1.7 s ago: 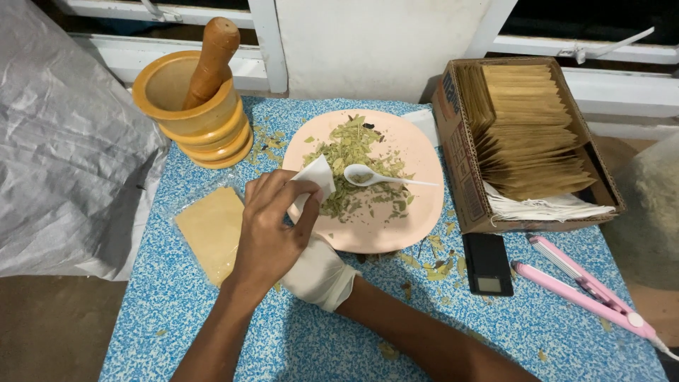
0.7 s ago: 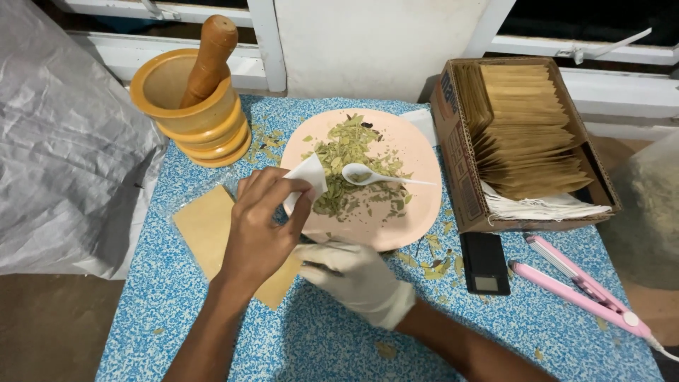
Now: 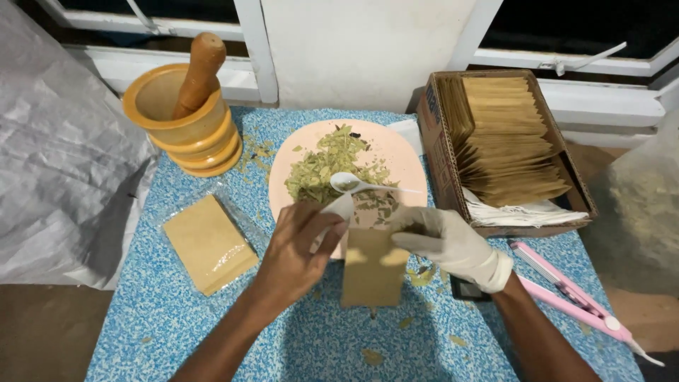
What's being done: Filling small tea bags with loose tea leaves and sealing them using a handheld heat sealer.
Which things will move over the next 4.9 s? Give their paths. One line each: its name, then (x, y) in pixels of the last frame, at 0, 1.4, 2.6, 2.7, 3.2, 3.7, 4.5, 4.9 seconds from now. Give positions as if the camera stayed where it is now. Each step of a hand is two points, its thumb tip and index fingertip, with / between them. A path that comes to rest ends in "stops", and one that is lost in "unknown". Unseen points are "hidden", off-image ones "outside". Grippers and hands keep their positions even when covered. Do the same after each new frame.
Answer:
white tea bag: (335, 212) (352, 229) (365, 218) (363, 221) (360, 225) (360, 231) (357, 233) (314, 196)
brown paper envelope: (373, 267) (369, 271) (374, 259) (374, 260) (370, 266) (371, 270) (376, 274) (402, 171)
left hand: (338, 228)/(340, 228) (353, 245)/(348, 242) (361, 225)/(361, 233) (359, 231)/(358, 238) (356, 238)/(357, 241) (362, 247)/(359, 247) (360, 247)/(358, 242) (332, 206)/(318, 209)
right hand: (397, 238)/(387, 236) (382, 245)/(373, 237) (390, 229)/(387, 232) (384, 231)/(391, 242) (375, 239)/(375, 231) (383, 242)/(378, 249) (399, 248)/(409, 262) (437, 191)/(431, 183)

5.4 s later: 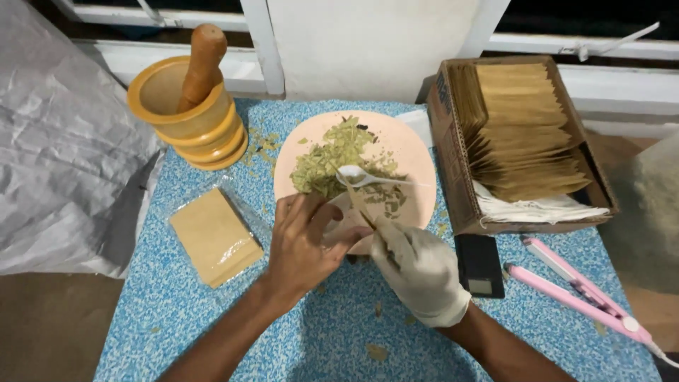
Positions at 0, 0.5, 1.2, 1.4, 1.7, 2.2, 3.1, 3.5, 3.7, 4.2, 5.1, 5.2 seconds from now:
white tea bag: (337, 212) (343, 220) (341, 244) (340, 208) (316, 185) (307, 196) (310, 201) (312, 201) (313, 201) (315, 202) (318, 195) (319, 195)
brown paper envelope: (359, 204) (366, 195) (357, 198) (381, 175) (374, 190) (368, 189) (371, 194) (373, 193) (374, 196) (378, 196) stops
left hand: (370, 235)/(340, 218) (362, 231)/(351, 220) (358, 233)/(354, 230) (353, 219)/(344, 221) (346, 205)/(323, 195) (320, 195)/(330, 195) (320, 200)/(330, 203) (324, 200)/(332, 204) stops
right hand: (378, 234)/(378, 219) (380, 234)/(381, 219) (373, 227)/(366, 218) (400, 216)/(387, 214) (423, 203)/(412, 201) (404, 205)/(415, 193) (410, 204)/(415, 187) (413, 204)/(412, 191) (420, 206)/(420, 195) (424, 202)/(421, 198) (396, 207)/(394, 192) (398, 207)/(396, 192)

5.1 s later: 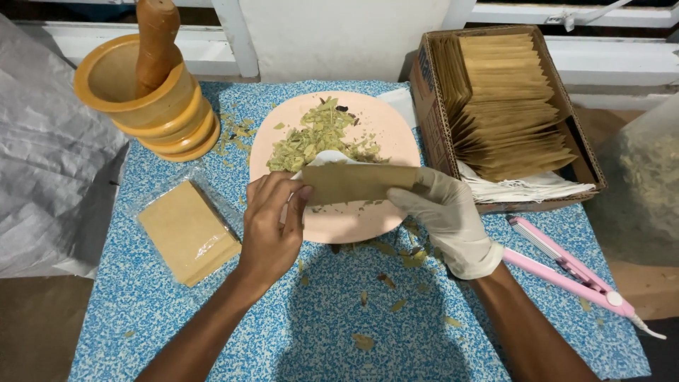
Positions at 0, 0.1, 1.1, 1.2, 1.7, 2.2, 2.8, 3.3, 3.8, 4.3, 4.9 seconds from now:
white tea bag: (294, 183) (294, 182) (291, 200) (301, 189) (295, 191) (295, 194) (299, 202) (299, 201) (310, 174) stops
brown paper envelope: (359, 184) (359, 182) (360, 187) (361, 190) (363, 189) (362, 191) (372, 190) (374, 190) (360, 200) (362, 202) (366, 196)
left hand: (303, 190)/(312, 194) (304, 189)/(312, 193) (318, 194)/(313, 199) (318, 195)/(314, 200) (315, 192)/(314, 198) (316, 195)/(314, 200) (327, 202)/(322, 202) (326, 203)/(321, 202) (312, 191)/(315, 192) stops
right hand: (376, 191)/(375, 176) (379, 191)/(376, 175) (387, 193)/(379, 182) (384, 196)/(378, 185) (387, 205)/(379, 195) (379, 218)/(372, 195) (390, 214)/(379, 194) (392, 217)/(381, 200) (393, 225)/(380, 206) (396, 227)/(381, 215) (399, 221)/(381, 202)

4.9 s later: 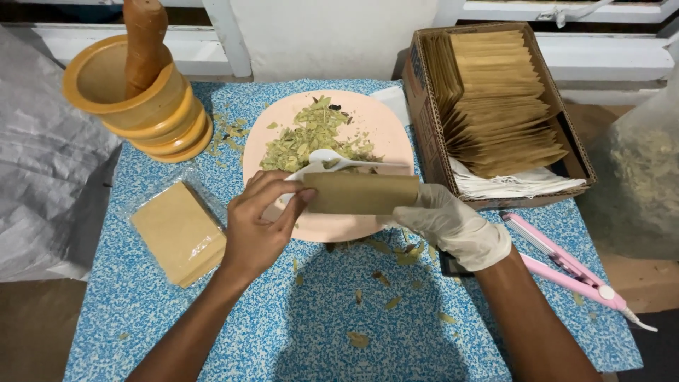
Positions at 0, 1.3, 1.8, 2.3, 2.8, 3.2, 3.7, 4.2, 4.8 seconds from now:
white tea bag: (302, 174) (312, 163) (349, 189) (361, 198) (355, 193) (341, 182) (351, 194) (365, 208) (380, 186)
brown paper envelope: (361, 194) (338, 229) (332, 240) (325, 239) (324, 237) (315, 224) (326, 231) (334, 244) (311, 217)
left hand: (308, 193)/(311, 191) (326, 214)/(313, 173) (366, 306)/(354, 193) (362, 292)/(362, 208) (359, 276)/(355, 202) (357, 260)/(341, 193) (366, 274)/(354, 202) (371, 287)/(368, 215) (356, 239)/(321, 185)
right hand: (395, 218)/(376, 201) (369, 254)/(335, 222) (394, 250)/(313, 212) (411, 223)/(329, 206) (426, 239)/(323, 224) (415, 218)/(326, 218) (370, 203)/(374, 175) (357, 216)/(348, 194) (363, 197)/(383, 170)

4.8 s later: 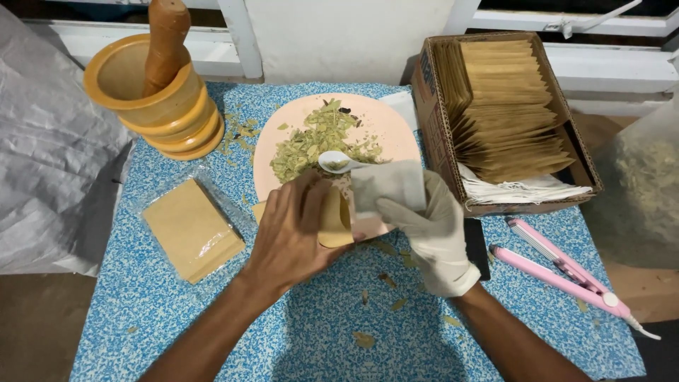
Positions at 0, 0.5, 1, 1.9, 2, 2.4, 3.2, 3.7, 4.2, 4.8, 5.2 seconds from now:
white tea bag: (387, 189) (374, 202) (372, 207) (365, 208) (362, 206) (351, 207) (355, 235) (353, 237) hidden hidden hidden
brown paper envelope: (318, 218) (317, 215) (317, 215) (318, 219) (317, 217) (313, 215) (322, 231) (324, 233) (328, 240) (335, 245) (337, 247)
left hand: (362, 241)/(328, 186) (364, 238)/(326, 182) (359, 239)/(324, 181) (362, 238)/(331, 184) (359, 240)/(329, 183) (354, 244)/(325, 187) (353, 269)/(348, 203) (354, 270)/(351, 202) (358, 275)/(355, 210) (360, 285)/(362, 223) (366, 288)/(364, 230)
right hand: (370, 199)/(390, 173) (356, 215)/(352, 183) (346, 219)/(357, 181) (349, 220)/(363, 193) (361, 213)/(369, 191) (371, 214)/(368, 159) (362, 241)/(339, 234) (355, 245)/(338, 228) (365, 233)/(349, 222) (387, 219)/(377, 214) (391, 222)/(380, 221)

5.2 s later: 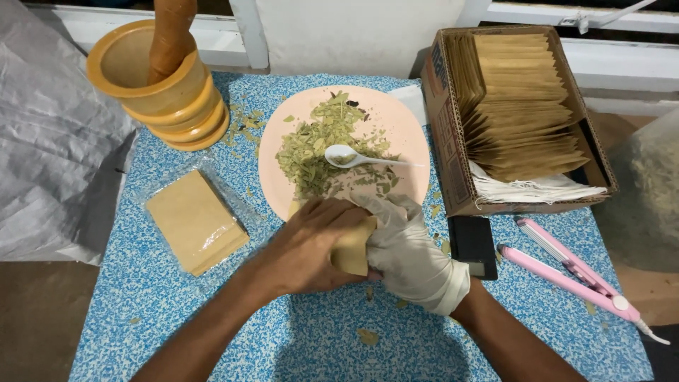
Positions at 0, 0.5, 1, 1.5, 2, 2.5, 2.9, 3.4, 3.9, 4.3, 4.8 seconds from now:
brown paper envelope: (344, 244) (345, 244) (334, 224) (337, 227) (341, 235) (338, 228) (338, 227) (336, 223) (336, 222) (342, 220) (341, 224)
left hand: (373, 286)/(372, 227) (379, 290)/(374, 224) (369, 268)/(358, 192) (370, 270)/(362, 196) (374, 279)/(369, 205) (372, 270)/(362, 193) (374, 270)/(361, 193) (377, 264)/(359, 190) (376, 253)/(355, 187) (368, 254)/(365, 192) (375, 257)/(366, 187)
right hand: (398, 219)/(386, 218) (392, 220)/(373, 223) (395, 219)/(373, 226) (369, 217)/(370, 213) (370, 251)/(346, 244) (382, 251)/(355, 247) (379, 236)/(355, 228) (388, 219)/(377, 204) (356, 230)/(366, 211) (338, 244)/(355, 189) (338, 247)/(338, 220)

